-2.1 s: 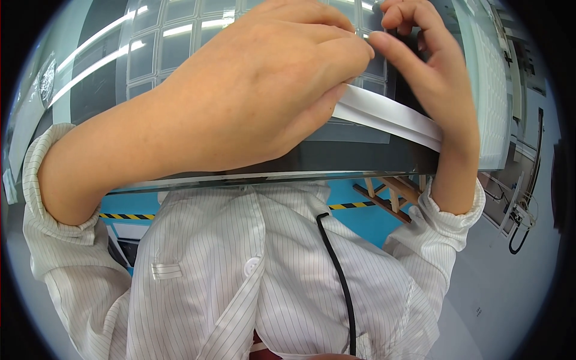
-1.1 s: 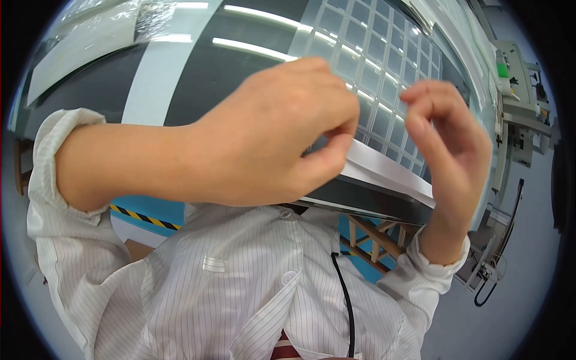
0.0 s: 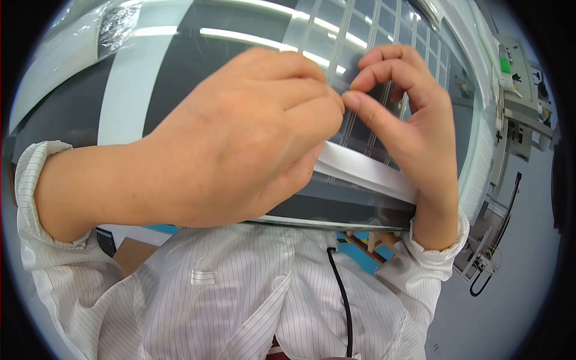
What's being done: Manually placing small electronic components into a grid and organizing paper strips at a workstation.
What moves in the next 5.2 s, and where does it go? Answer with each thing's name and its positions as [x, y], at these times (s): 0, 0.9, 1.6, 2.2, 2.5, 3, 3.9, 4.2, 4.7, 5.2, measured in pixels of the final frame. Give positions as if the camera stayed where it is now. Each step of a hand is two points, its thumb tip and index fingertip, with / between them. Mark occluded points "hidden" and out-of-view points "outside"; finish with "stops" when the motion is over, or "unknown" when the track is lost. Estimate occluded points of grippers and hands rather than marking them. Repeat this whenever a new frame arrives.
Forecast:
narrow glossy white strip: [385, 178] [385, 178] [383, 156] [398, 209] [398, 209] [398, 209] [398, 209] [398, 209] [386, 189] [428, 121]
left hand: [296, 137]/[307, 133] [289, 148]/[302, 147] [308, 117]/[318, 107] [298, 169]/[323, 172] [278, 188]/[297, 183] [279, 188]/[296, 180] [269, 186]/[287, 181] [278, 180]/[300, 174] [279, 161]/[300, 181] [237, 17]/[279, 13]
right hand: [353, 101]/[361, 90] [355, 98]/[352, 96] [347, 128]/[351, 107] [396, 137]/[392, 129] [348, 147]/[350, 141] [349, 140]/[353, 139] [340, 135]/[342, 134] [338, 122]/[349, 112] [384, 199]/[374, 161] [474, 174]/[468, 163]

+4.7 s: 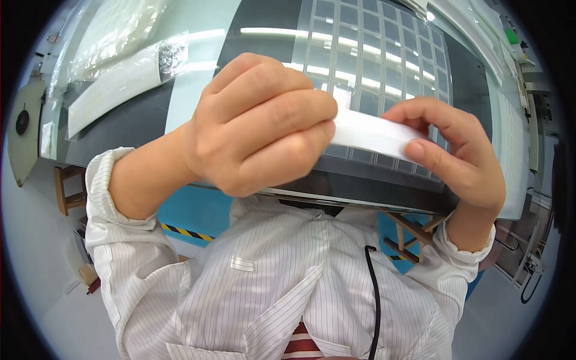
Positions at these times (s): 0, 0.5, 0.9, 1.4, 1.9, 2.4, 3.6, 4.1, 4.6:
narrow glossy white strip: [405, 142] [425, 80] [419, 81] [424, 84] [451, 6] outside [474, 26] stops
left hand: [311, 122]/[323, 121] [268, 32]/[289, 23] [286, 37]/[293, 36] [275, 39]/[279, 27] [291, 23]/[302, 33] [306, 44]/[306, 45] [332, 56]/[328, 52] [316, 52]/[314, 48] outside
right hand: [405, 150]/[394, 126] [499, 138]/[493, 131] [488, 134]/[486, 133] [484, 113]/[472, 104] [523, 82]/[514, 66] [465, 35]/[469, 19] [411, 7]/outside [412, 4]/outside [419, 14]/outside

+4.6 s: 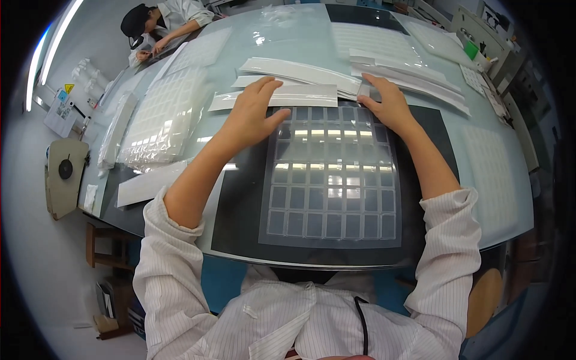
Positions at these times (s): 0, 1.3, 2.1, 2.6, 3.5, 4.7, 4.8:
wide white paper strip: [275, 96] [256, 46] [259, 52] [259, 55] [261, 51] [311, 137] [280, 153]
bunch of white paper strips: [306, 73] [297, 77] [303, 66] [287, 88] stops
left hand: [284, 108]/[281, 87] [233, 64]/[231, 65] [238, 66]/[235, 66] [239, 66]/[236, 67] [241, 63]/[234, 63] [321, 124]/[310, 127] [323, 139]/[314, 146]
right hand: [360, 97]/[364, 76] [341, 91]/[353, 87] [357, 55]/[356, 61] [340, 52]/[335, 48] [318, 82]/[317, 71] [377, 128]/[368, 126] [358, 143]/[347, 138]

